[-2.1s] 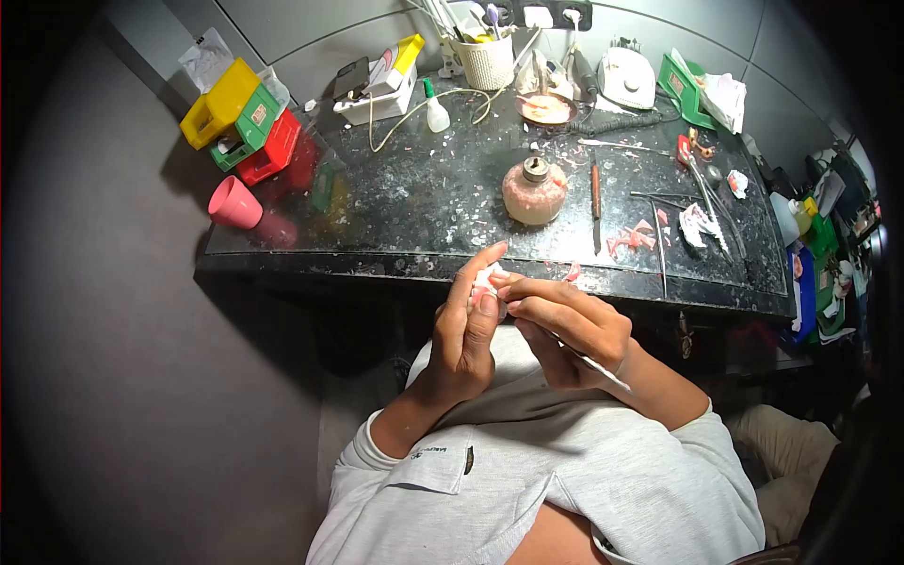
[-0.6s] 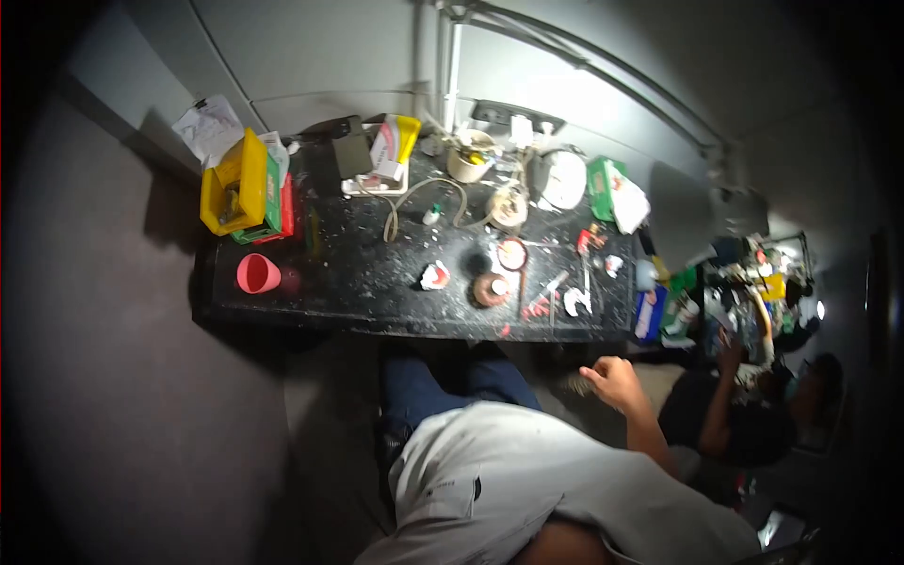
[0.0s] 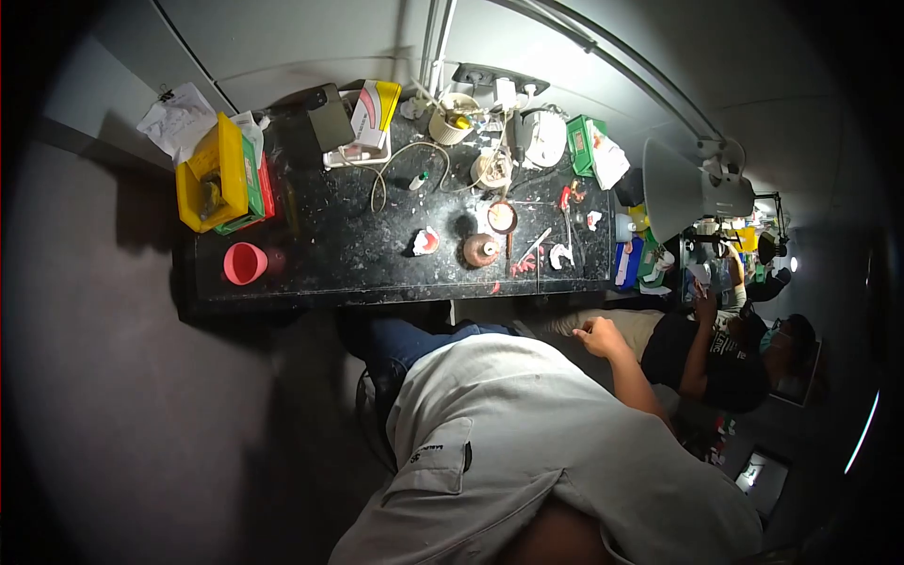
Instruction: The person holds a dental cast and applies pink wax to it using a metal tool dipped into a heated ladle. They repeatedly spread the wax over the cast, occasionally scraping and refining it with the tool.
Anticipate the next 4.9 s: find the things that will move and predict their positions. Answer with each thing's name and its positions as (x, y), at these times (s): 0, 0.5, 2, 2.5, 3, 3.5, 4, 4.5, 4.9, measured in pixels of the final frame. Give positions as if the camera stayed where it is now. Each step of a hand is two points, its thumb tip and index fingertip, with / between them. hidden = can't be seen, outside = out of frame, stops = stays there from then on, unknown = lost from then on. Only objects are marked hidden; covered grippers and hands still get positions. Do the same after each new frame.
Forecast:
black chair: (373, 407) (373, 407) hidden hidden (449, 374) (458, 388) (425, 339) (419, 333) (413, 335)
left hand: (341, 398)/(346, 402) (333, 400)/(338, 407) (385, 374)/(380, 378) (389, 336)/(382, 346) (435, 371)/(423, 364) (439, 368)/(431, 351) (425, 309)/(421, 296) (368, 299)/(364, 295) (372, 311)/(370, 306)
right hand: (575, 329)/(586, 331) (556, 343)/(564, 350) (565, 348)/(563, 351) (532, 378)/(532, 382) (563, 365)/(563, 371) (541, 397)/(541, 403) (511, 333)/(510, 331) (474, 338)/(475, 334) (421, 340)/(418, 337)

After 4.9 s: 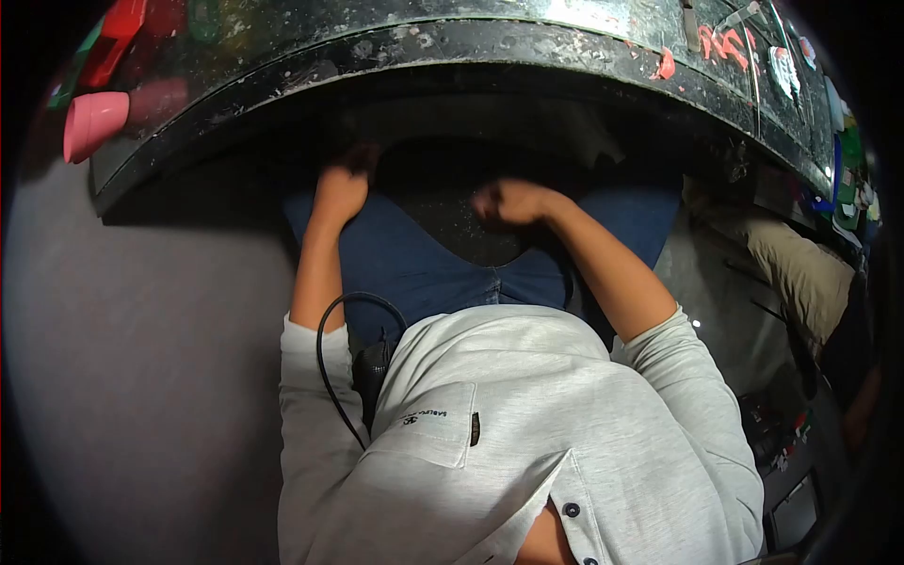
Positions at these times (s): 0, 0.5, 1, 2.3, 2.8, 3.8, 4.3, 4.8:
black chair: (455, 201) (506, 216) (506, 216) hidden hidden hidden hidden hidden
left hand: (368, 153)/(371, 145) (410, 282)/(413, 252) (477, 259)/(480, 279) outside outside outside outside outside
right hand: (477, 214)/(477, 208) (553, 252)/(548, 242) (614, 248)/(607, 257) (646, 250)/(647, 254) (607, 251)/(605, 254) (605, 300)/(601, 297) (609, 297)/(606, 296) (649, 228)/(644, 233)

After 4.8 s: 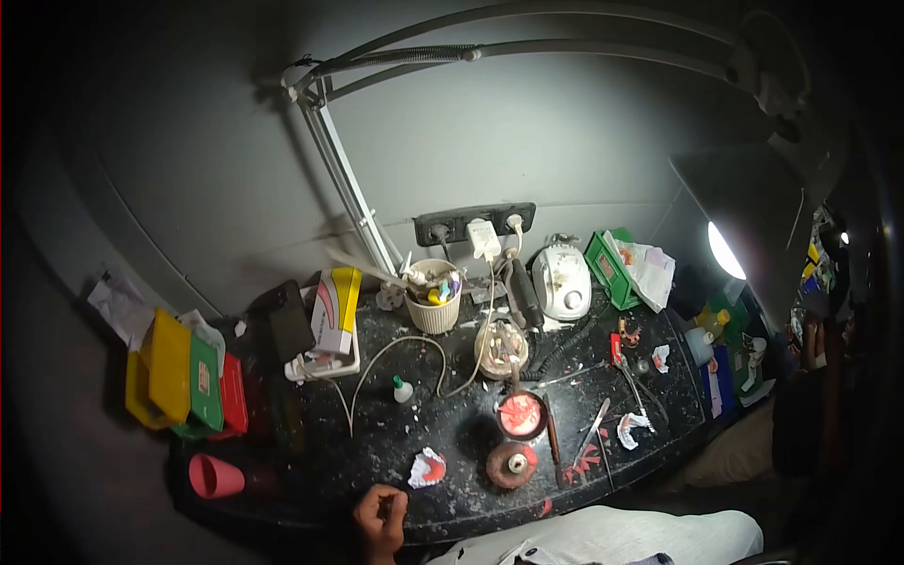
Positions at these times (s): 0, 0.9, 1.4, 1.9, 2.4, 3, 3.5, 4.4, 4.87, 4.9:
white dental cast with pink wax: (427, 468) (427, 468) (427, 468) (427, 468) (437, 464) (451, 499) (493, 526) (518, 538) (528, 542) (528, 543)
flat steel carving tool: (595, 427) (595, 427) (595, 427) (595, 427) (595, 427) (594, 427) (630, 465) (602, 482) (550, 508) (550, 508)
left hand: (397, 492)/(398, 497) (397, 484)/(398, 487) (396, 481)/(397, 485) (397, 484)/(397, 485) (452, 468)/(438, 444) (442, 492)/(457, 472) (494, 533)/(496, 507) (510, 539)/(528, 518) (535, 540)/(519, 508) (535, 540)/(518, 509)
right hand: (600, 527)/(600, 531) (583, 543)/(587, 534) (560, 455)/(561, 444) (556, 457)/(557, 450) (612, 449)/(613, 443) (601, 442)/(594, 435) (633, 461)/(636, 458) (583, 489)/(581, 470) (550, 543)/(542, 531) (549, 544)/(542, 532)

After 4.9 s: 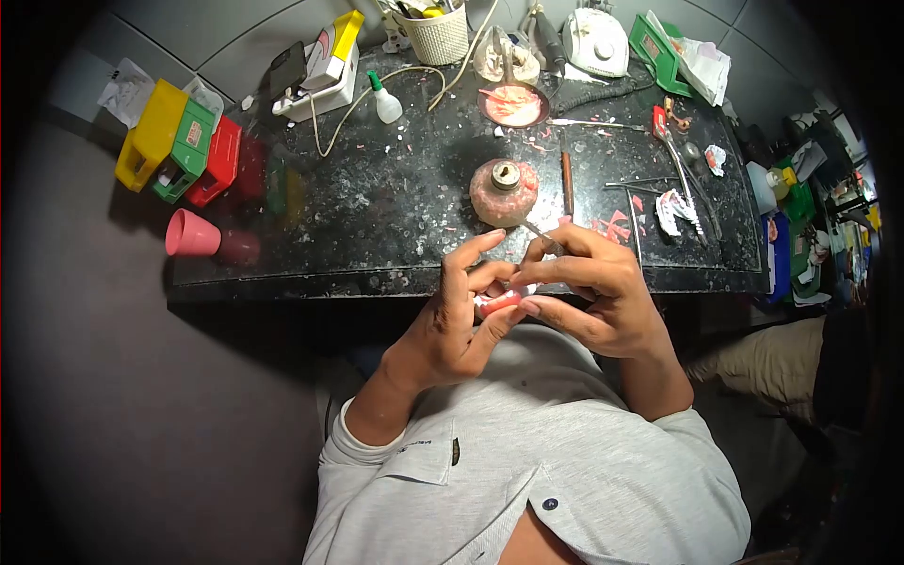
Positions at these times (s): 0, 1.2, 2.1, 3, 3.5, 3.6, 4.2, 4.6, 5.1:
white dental cast with pink wax: (500, 299) (522, 298) (535, 318) (526, 307) (513, 301) (513, 301) (512, 282) (495, 267) (477, 259)
flat steel carving tool: (538, 232) (540, 231) (555, 246) (556, 239) (555, 236) (555, 236) (589, 228) (603, 165) (572, 144)
wooden-handled wax knife: (566, 184) (566, 184) (566, 184) (566, 184) (566, 184) (566, 184) (566, 184) (566, 184) (586, 167)
left hand: (515, 305)/(492, 232) (517, 308)/(512, 291) (528, 323)/(525, 311) (523, 315)/(518, 300) (513, 306)/(509, 272) (516, 308)/(510, 271) (514, 295)/(511, 257) (501, 284)/(493, 230) (496, 284)/(476, 218)
right hand: (531, 306)/(522, 275) (538, 299)/(534, 289) (554, 323)/(550, 309) (546, 310)/(543, 288) (545, 300)/(543, 282) (545, 299)/(543, 283) (573, 228)/(572, 226) (597, 161)/(607, 146) (581, 170)/(590, 144)

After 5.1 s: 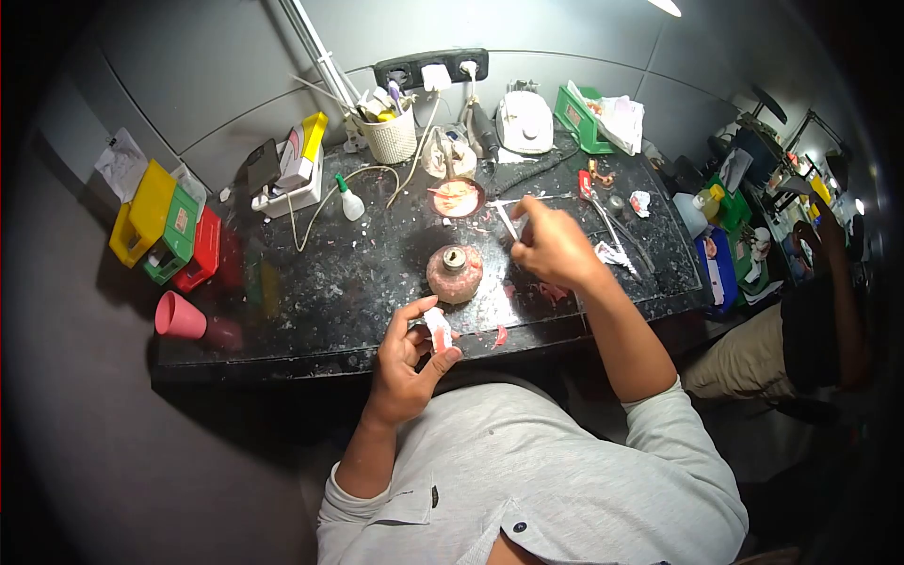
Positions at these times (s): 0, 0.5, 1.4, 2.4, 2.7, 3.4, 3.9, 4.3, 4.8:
white dental cast with pink wax: (438, 331) (446, 301) (393, 231) (407, 243) (403, 241) (398, 242) (401, 241) (404, 243) (394, 234)
flat steel carving tool: (507, 223) (558, 228) stops
wooden-handled wax knife: (521, 240) (529, 177) (517, 185) (534, 181) (528, 182) (535, 182) stops
left hand: (456, 348)/(433, 297) (463, 313)/(443, 275) (406, 246)/(389, 205) (422, 255)/(405, 211) (419, 257)/(398, 211) (414, 259)/(391, 215) (417, 253)/(394, 214) (421, 255)/(397, 213) (408, 241)/(387, 205)
right hand: (516, 244)/(522, 220) (539, 161)/(535, 151) (527, 177)/(527, 163) (539, 173)/(536, 168) (531, 180)/(528, 171) (532, 185)/(532, 178) (536, 189)/(535, 187) (533, 192)/(532, 184) (532, 196)/(534, 186)

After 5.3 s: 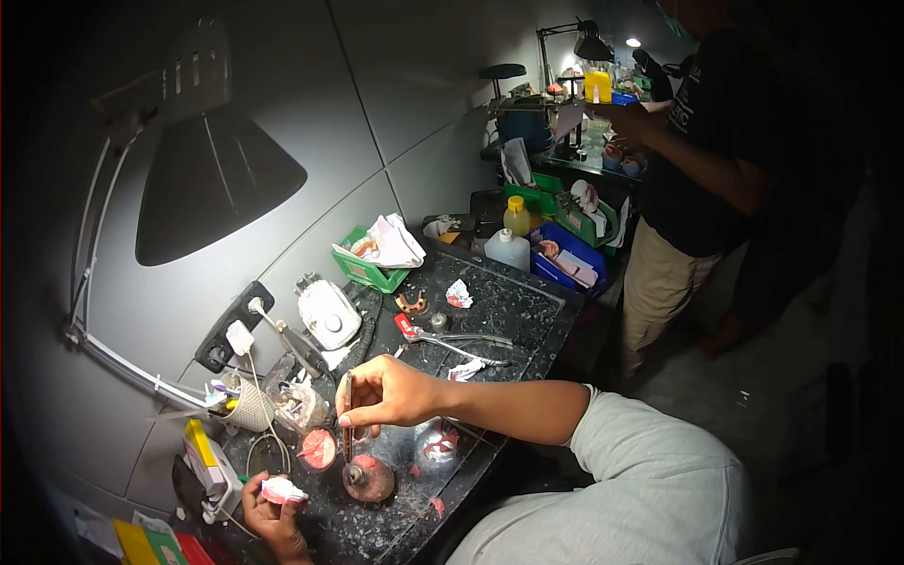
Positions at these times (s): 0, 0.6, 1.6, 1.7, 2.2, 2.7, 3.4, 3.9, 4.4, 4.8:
white dental cast with pink wax: (282, 490) (294, 494) (296, 491) (293, 491) (301, 490) (301, 494) (298, 492) (300, 495) (308, 496) (321, 498)
left hand: (294, 492)/(261, 470) (308, 496)/(276, 474) (305, 495)/(274, 471) (302, 494)/(273, 471) (311, 495)/(278, 470) (311, 498)/(280, 474) (317, 497)/(285, 475) (317, 499)/(285, 475) (334, 504)/(294, 478) (347, 510)/(309, 479)
right hand: (345, 420)/(345, 415) (343, 417)/(343, 410) (344, 415)/(343, 409) (344, 415)/(343, 409) (343, 422)/(341, 415) (342, 421)/(340, 415) (338, 382)/(340, 378) (340, 382)/(339, 379) (347, 388)/(342, 387) (349, 406)/(345, 402)

